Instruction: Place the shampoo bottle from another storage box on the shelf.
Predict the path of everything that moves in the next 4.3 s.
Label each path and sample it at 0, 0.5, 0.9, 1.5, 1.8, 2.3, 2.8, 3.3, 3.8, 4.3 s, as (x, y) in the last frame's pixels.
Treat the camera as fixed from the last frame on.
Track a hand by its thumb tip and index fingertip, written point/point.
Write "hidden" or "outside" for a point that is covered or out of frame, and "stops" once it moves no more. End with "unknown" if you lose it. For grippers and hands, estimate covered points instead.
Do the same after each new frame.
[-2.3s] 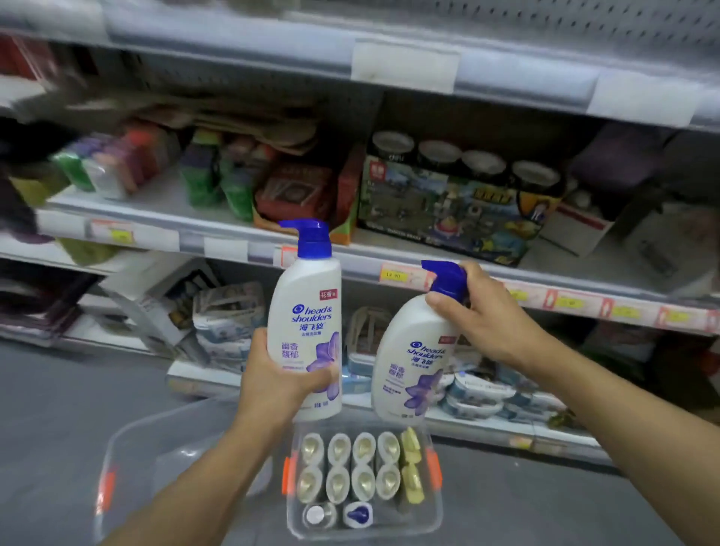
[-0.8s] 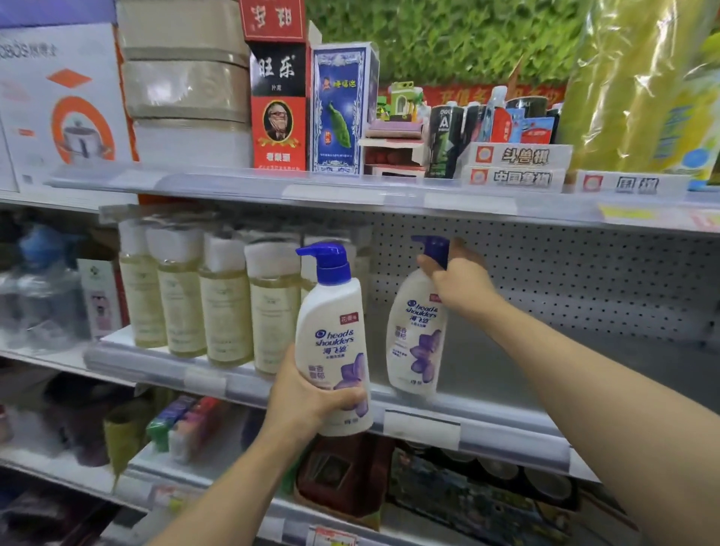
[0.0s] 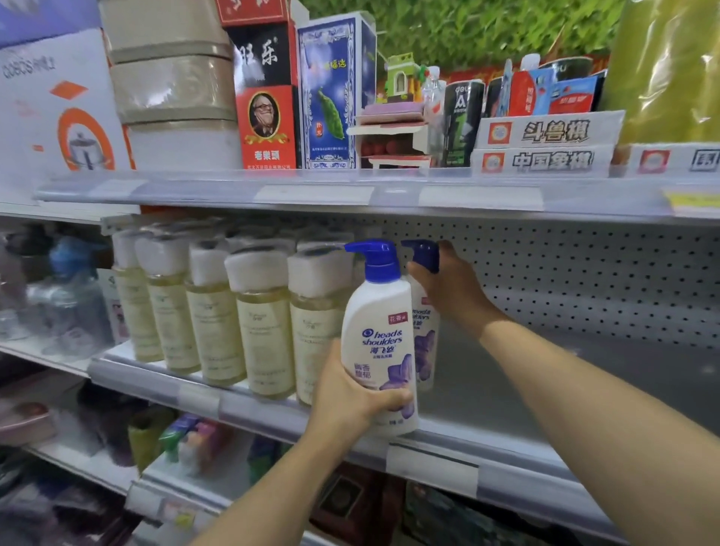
white Head & Shoulders bottle with blue pump: (424, 324) (439, 301) (439, 301) (439, 301) (439, 301) hidden hidden hidden hidden hidden
white Head & Shoulders bottle with blue pump: (379, 343) (406, 339) stops
left hand: (408, 402)/(373, 353) (427, 397)/(412, 372) (429, 393)/(394, 373) (402, 410)/(372, 374) (381, 453)/(354, 396) outside outside outside outside outside
right hand: (407, 258)/(421, 256) (454, 298)/(464, 289) (451, 341)/(463, 320) (466, 392)/(475, 349) (453, 445)/(470, 387) outside outside outside outside outside

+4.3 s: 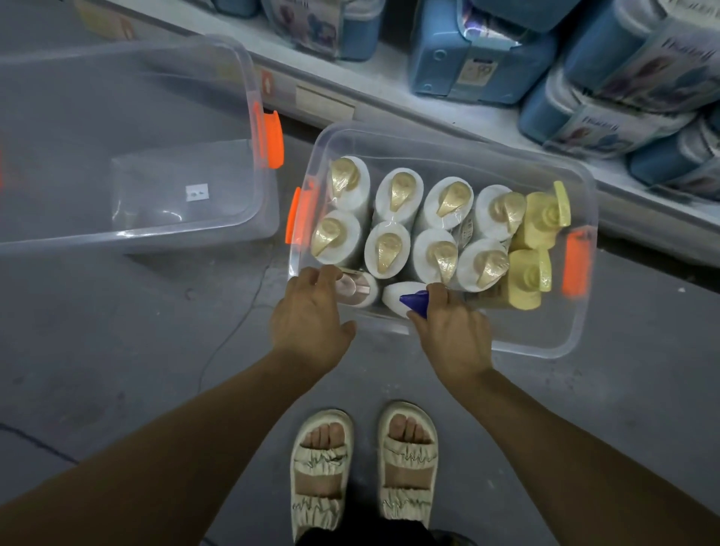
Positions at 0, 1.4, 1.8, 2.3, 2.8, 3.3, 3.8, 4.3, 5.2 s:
white Head & Shoulders bottle with blue pump: (406, 301) (225, 285) (226, 293) (220, 274) (166, 156) hidden hidden hidden hidden
white bottle with rose-gold cap: (354, 288) (354, 288) (349, 281) (360, 275) (457, 177) hidden hidden hidden hidden
left hand: (354, 316)/(338, 269) (278, 324)/(233, 284) (277, 319)/(226, 285) (280, 309)/(228, 270) (293, 249)/(193, 180) unknown
right hand: (409, 350)/(433, 318) (363, 308)/(370, 289) (347, 309)/(353, 287) (347, 278)/(365, 251) outside/(627, 52) unknown

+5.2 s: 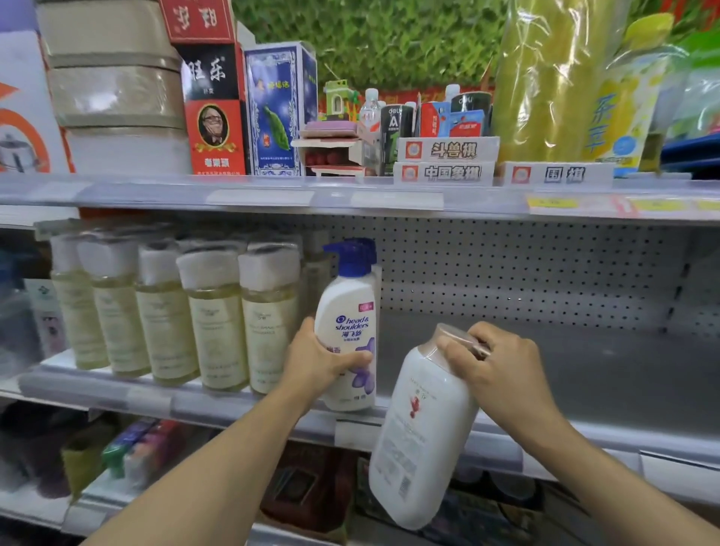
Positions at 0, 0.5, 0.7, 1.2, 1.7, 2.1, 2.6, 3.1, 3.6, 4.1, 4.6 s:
white bottle with rose-gold cap: (424, 430) (426, 418) (427, 413) (433, 388) (410, 373) (430, 378) (435, 337) (415, 335) stops
left hand: (375, 360)/(342, 333) (369, 363)/(355, 346) (373, 366)/(341, 341) (436, 423)/(387, 361) (431, 443)/(392, 368) (432, 440)/(430, 382) (387, 412)/(374, 372) (354, 422)/(343, 385) (351, 429)/(341, 392) (319, 524)/(315, 471) outside
right hand: (439, 337)/(473, 362) (441, 324)/(478, 354) (447, 327)/(479, 350) (453, 288)/(485, 322) (442, 321)/(441, 302) (438, 386)/(418, 328) (410, 324)/(432, 310) (387, 323)/(426, 303) (400, 347)/(427, 325) (388, 505)/(417, 428) outside

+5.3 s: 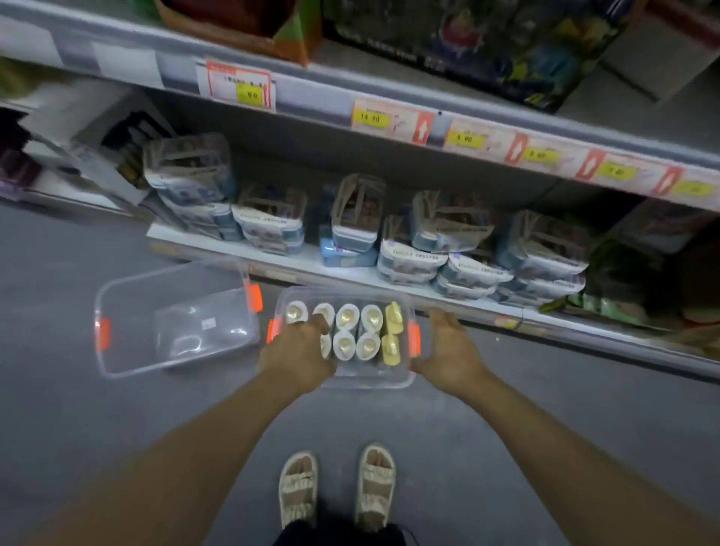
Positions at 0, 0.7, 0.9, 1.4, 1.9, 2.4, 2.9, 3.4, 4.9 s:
yellow pump shampoo bottle: (390, 349) (390, 349) (390, 349) (388, 346) (410, 339) (384, 334) (350, 331) (344, 319) (310, 189)
yellow pump shampoo bottle: (394, 319) (394, 319) (394, 319) (394, 319) (394, 319) (394, 319) (394, 319) (390, 315) (528, 207)
left hand: (334, 359)/(327, 328) (359, 368)/(350, 346) (359, 362)/(352, 340) (362, 360)/(357, 338) (379, 359)/(374, 331) (386, 357)/(374, 323) (361, 342)/(345, 321) (355, 328)/(337, 311) (338, 239)/(286, 153)
right hand: (405, 359)/(423, 310) (392, 369)/(405, 344) (387, 354)/(401, 337) (388, 344)/(401, 335) (426, 331)/(437, 330) (399, 312)/(397, 304) (400, 313)/(402, 309) (393, 315)/(400, 309) (623, 98)/(655, 48)

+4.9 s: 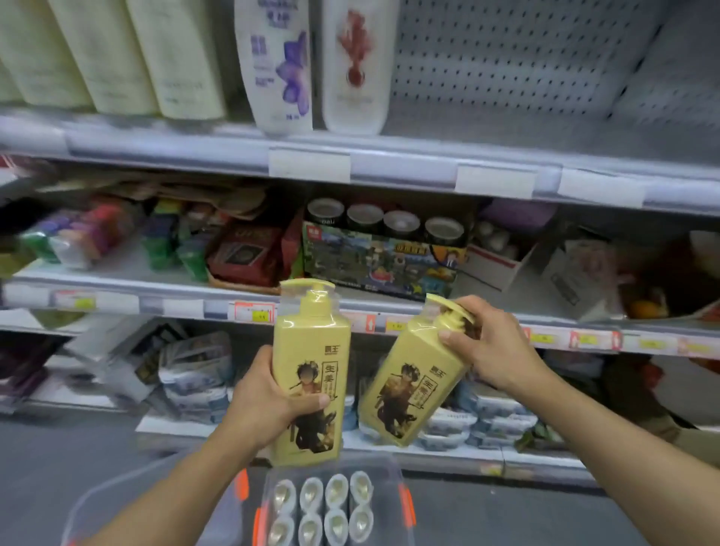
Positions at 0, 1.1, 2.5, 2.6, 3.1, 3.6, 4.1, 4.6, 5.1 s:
yellow pump shampoo bottle: (309, 381) (336, 99) (417, 85) (419, 87) (421, 95) (423, 88) (438, 93) stops
yellow pump shampoo bottle: (414, 377) (492, 25) outside outside outside outside outside hidden hidden
left hand: (327, 406)/(296, 363) (369, 97)/(328, 39) (462, 69)/(427, 45) (462, 72)/(439, 57) (460, 84)/(437, 74) (450, 94)/(419, 79) (386, 154)/(362, 107) (312, 309)/(283, 265) (281, 471)/(259, 434)
right hand: (438, 327)/(441, 311) outside (451, 55)/(463, 22) (457, 64)/(464, 25) (492, 104)/(491, 67) (490, 113)/(495, 68) (488, 142)/(497, 79) (405, 295)/(419, 229) (363, 454)/(372, 393)

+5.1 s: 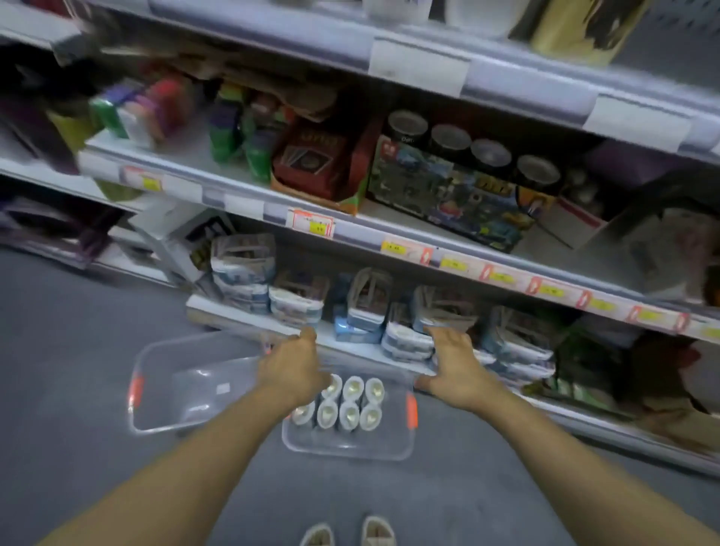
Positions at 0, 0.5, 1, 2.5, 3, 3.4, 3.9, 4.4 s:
twin pack of white bottles with gold pumps: (372, 404) (372, 404) (372, 404) (380, 406) (381, 407) (387, 406) (396, 395) (424, 365)
left hand: (332, 373)/(312, 338) (345, 434)/(329, 407) (362, 442)/(346, 420) (382, 424)/(369, 412) (383, 423)/(368, 411) (390, 420)/(368, 401) (391, 399)/(367, 380) (421, 364)/(387, 320)
right hand: (408, 375)/(422, 324) (387, 430)/(394, 391) (391, 433)/(390, 402) (389, 402)/(370, 386) (389, 403)/(373, 389) (395, 405)/(382, 385) (405, 387)/(387, 361) (436, 355)/(418, 320)

